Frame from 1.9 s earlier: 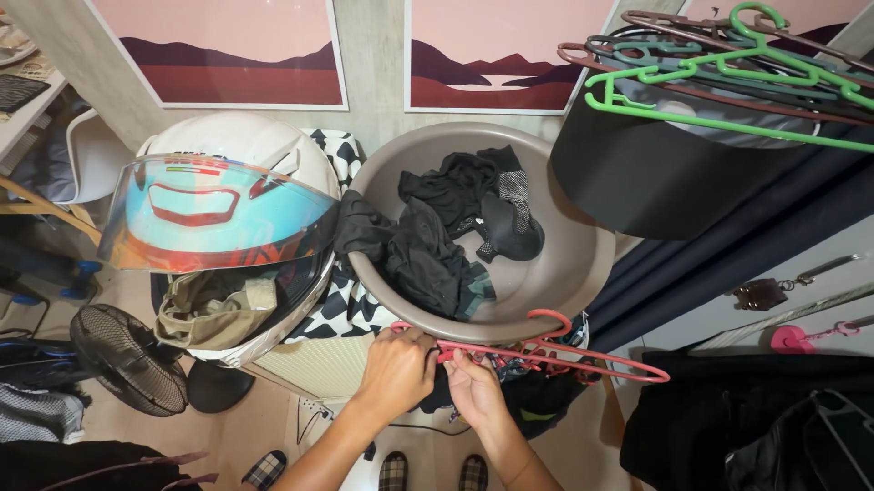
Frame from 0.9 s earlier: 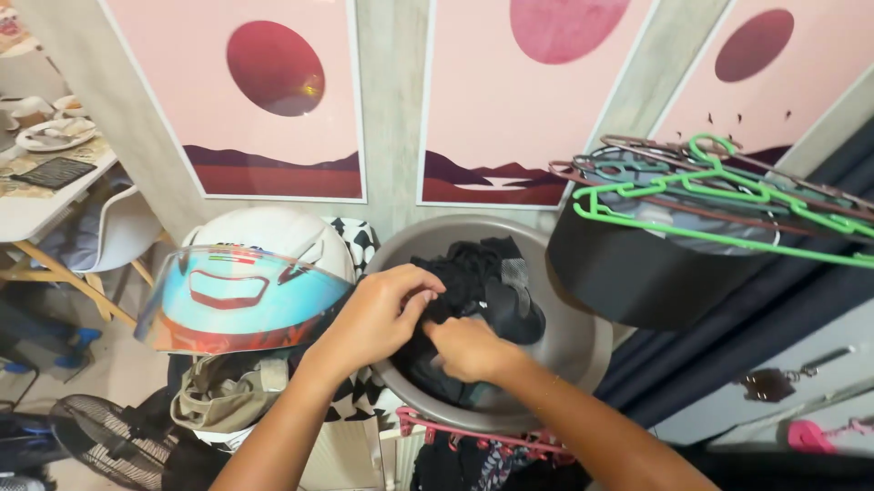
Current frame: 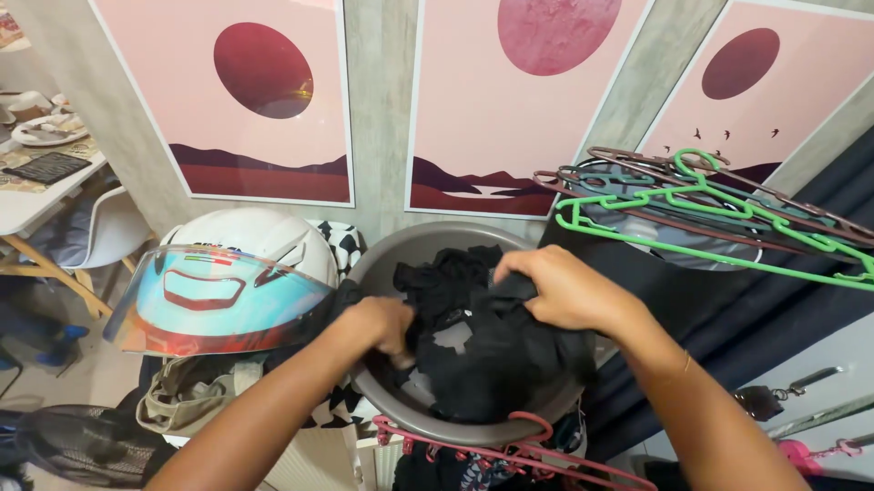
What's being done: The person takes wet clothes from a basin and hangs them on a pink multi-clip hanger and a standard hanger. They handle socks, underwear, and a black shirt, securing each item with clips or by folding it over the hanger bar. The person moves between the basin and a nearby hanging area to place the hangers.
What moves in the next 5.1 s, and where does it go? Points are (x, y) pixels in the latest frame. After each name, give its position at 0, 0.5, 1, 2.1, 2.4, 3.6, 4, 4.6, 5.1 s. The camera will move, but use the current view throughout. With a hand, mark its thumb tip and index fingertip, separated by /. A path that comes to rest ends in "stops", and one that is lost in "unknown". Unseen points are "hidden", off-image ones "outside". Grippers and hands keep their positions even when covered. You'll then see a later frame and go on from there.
long black garment with white lettering: (492, 348) (441, 258) (456, 244) (496, 276) (481, 310) (558, 208) (426, 233) (527, 308) (434, 374)
left hand: (406, 365)/(399, 337) (389, 169)/(401, 164) (448, 157)/(460, 142) (336, 221)/(353, 221) (377, 182)/(336, 212) (382, 213)/(365, 190) (325, 79)/(302, 111) (444, 123)/(334, 196) (449, 352)/(399, 360)
right hand: (522, 306)/(500, 282) (535, 282)/(510, 269) (475, 298)/(485, 209) (574, 281)/(612, 280) (579, 288)/(570, 250) outside/(865, 91) (673, 253)/(617, 194) (704, 126)/(687, 89) (564, 309)/(540, 301)

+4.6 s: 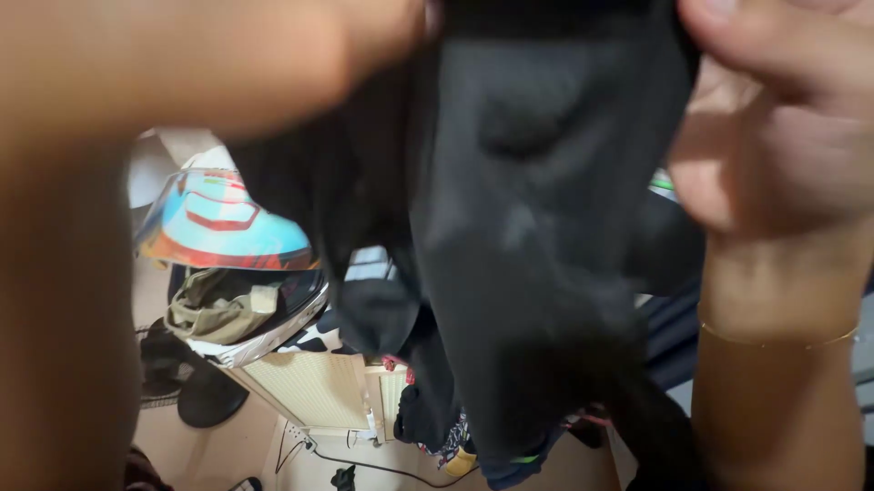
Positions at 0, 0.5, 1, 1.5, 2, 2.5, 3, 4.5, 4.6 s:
long black garment with white lettering: (519, 232) (426, 310) (400, 411) (341, 403) (315, 421) outside (334, 456) (354, 416) (361, 416)
left hand: (439, 23)/(325, 92) (433, 254)/(385, 258) (360, 351)/(363, 345) (277, 326)/(300, 344) (289, 384)/(299, 391) (333, 442)/(330, 449) (342, 420)/(343, 424) (351, 380)/(352, 366) (362, 398)/(370, 388)
right hand: (703, 12)/outside (550, 223)/(529, 217) (487, 258)/(492, 255) (413, 304)/(409, 307) (423, 330)/(418, 330) (377, 389)/(405, 361) (380, 374)/(383, 368) (386, 392)/(395, 378) (384, 412)/(397, 387)

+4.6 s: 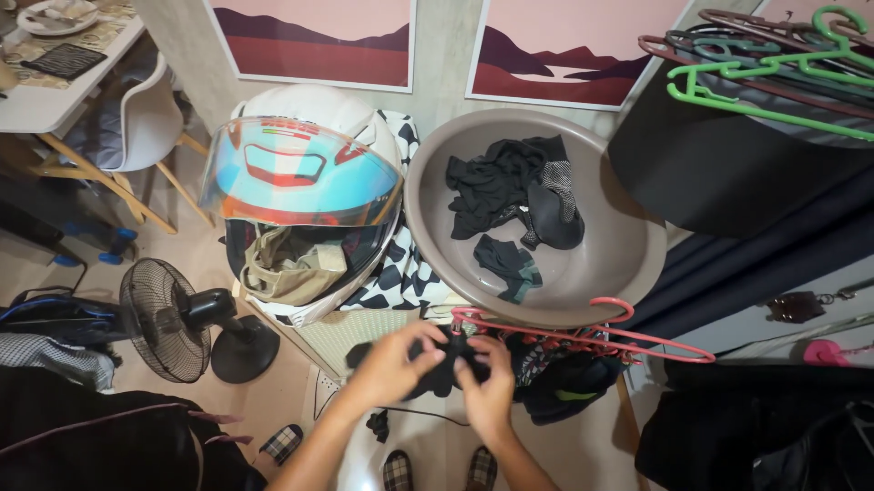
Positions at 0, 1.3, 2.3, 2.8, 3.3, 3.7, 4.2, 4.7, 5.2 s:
long black garment with white lettering: (437, 368) (464, 367) (452, 402) (457, 377) (460, 376) (456, 379) (467, 386) (471, 367) (471, 367)
left hand: (441, 352)/(446, 342) (457, 337)/(454, 341) (471, 368)/(479, 368) (456, 347)/(466, 351) (449, 349)/(456, 351) (436, 352)/(447, 347) (468, 344)/(468, 342) (512, 309)/(509, 317) (496, 272)/(491, 277)
right hand: (455, 364)/(465, 340) (505, 359)/(501, 345) (482, 345)/(495, 332) (491, 337)/(490, 340) (490, 337)/(488, 339) (489, 337)/(492, 341) (489, 338)/(480, 329) (542, 311)/(538, 325) (505, 267)/(482, 250)

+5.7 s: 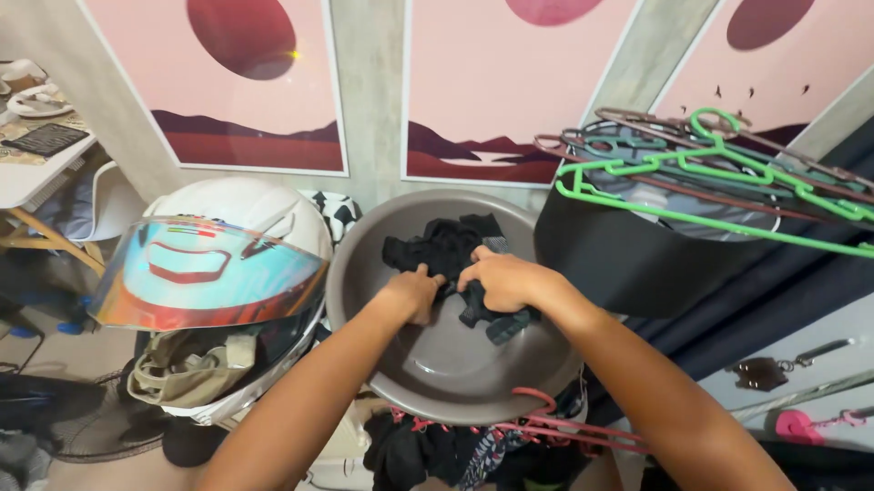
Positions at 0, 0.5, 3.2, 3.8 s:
black balaclava with small white logo: (434, 254) (427, 227) hidden outside
black and teal glove: (494, 314) (509, 316) (398, 186) (454, 306)
gray dotted glove: hidden hidden (352, 206) (404, 318)
left hand: (426, 312)/(437, 284) (382, 130)/(375, 126) (389, 118)/(391, 138) (431, 304)/(469, 285)
right hand: (499, 296)/(465, 294) (506, 287)/(492, 287) unknown

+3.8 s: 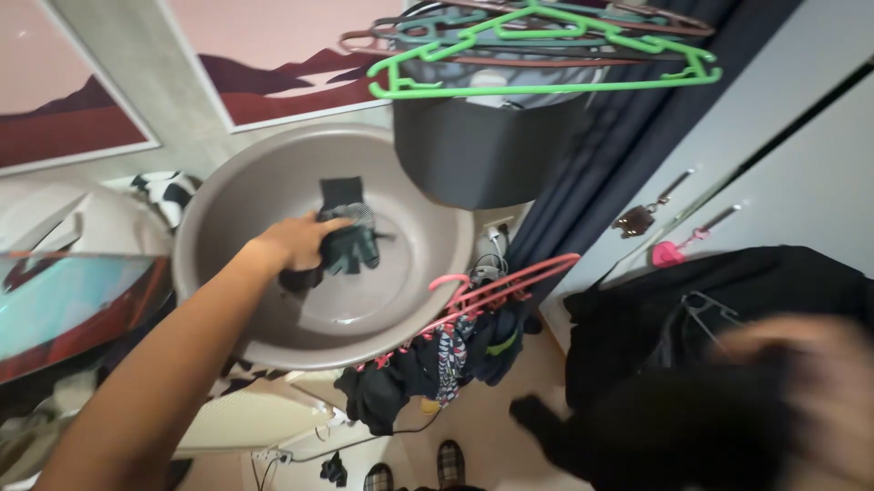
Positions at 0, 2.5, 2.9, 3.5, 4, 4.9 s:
pink clip hanger with laundry: (464, 308) (464, 308) (434, 371) (462, 361) (457, 351) hidden
gray plastic basin: (325, 247) (325, 247) (325, 247) (325, 247) (325, 247) (397, 365)
black balaclava with small white logo: (669, 430) hidden hidden (437, 434) (423, 429) hidden
black and teal glove: (344, 248) hidden hidden (260, 196) (280, 315) (280, 315)
gray dotted glove: (300, 277) hidden hidden (251, 284) (257, 244) (282, 277)

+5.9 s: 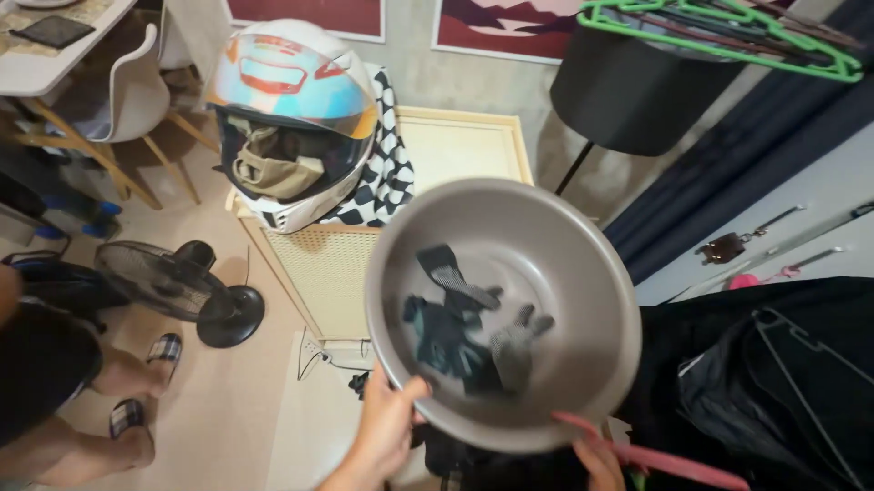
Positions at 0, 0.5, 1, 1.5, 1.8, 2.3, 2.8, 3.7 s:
pink clip hanger with laundry: (621, 453) (562, 302) (553, 238) (532, 242) stops
gray plastic basin: (503, 315) (470, 192) (483, 148) stops
black balaclava with small white logo: hidden (515, 368) (508, 312) (549, 329) (559, 334) (529, 305) (533, 278) (371, 344)
left hand: (426, 393)/(414, 368) (422, 238)/(400, 222) (464, 198)/(422, 144) (400, 256)/(399, 229) (483, 342)/(484, 311) (487, 299)/(484, 291) (465, 328)/(440, 293) (302, 344)/(315, 345)
right hand: (577, 462)/(578, 443) (548, 287)/(540, 302) (529, 224)/(520, 236) (523, 273)/(519, 244) (545, 304)/(528, 270) (604, 287)/(583, 248) (602, 253)/(585, 226) (456, 286)/(428, 260)

